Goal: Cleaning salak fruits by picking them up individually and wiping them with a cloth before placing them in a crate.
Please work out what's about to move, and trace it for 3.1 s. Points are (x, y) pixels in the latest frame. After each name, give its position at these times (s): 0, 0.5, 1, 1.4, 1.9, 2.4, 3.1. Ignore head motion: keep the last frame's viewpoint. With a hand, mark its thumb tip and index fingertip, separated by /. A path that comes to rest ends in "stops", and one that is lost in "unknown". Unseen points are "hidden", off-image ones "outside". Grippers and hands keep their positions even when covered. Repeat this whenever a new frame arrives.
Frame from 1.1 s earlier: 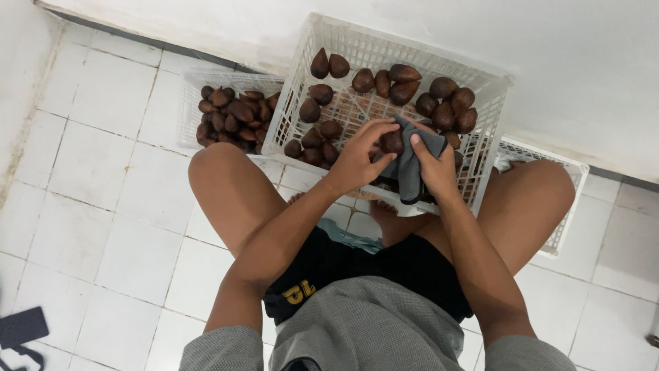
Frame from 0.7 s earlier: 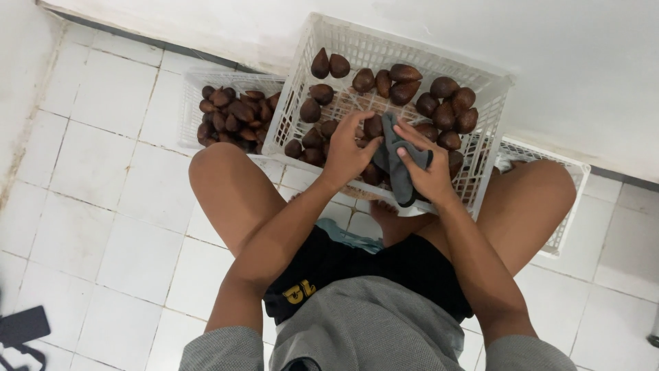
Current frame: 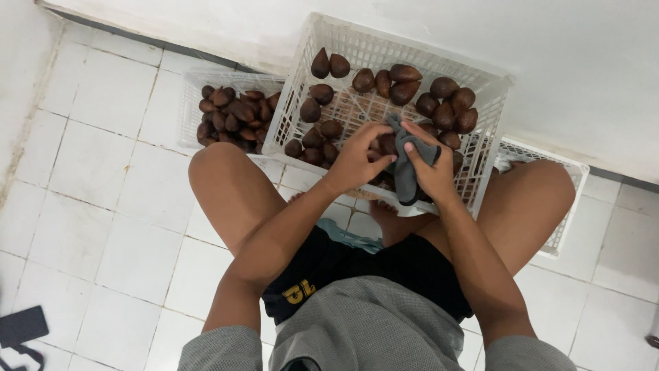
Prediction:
brown salak fruit: (388, 143) (386, 138) (378, 133) (383, 135) (384, 137) (371, 115) (365, 113)
left hand: (395, 156)/(393, 128) (396, 153)/(384, 120) (388, 146)/(374, 119) (388, 149)/(379, 122) (391, 151)/(380, 120) (374, 126)/(359, 103) (368, 134)/(355, 99)

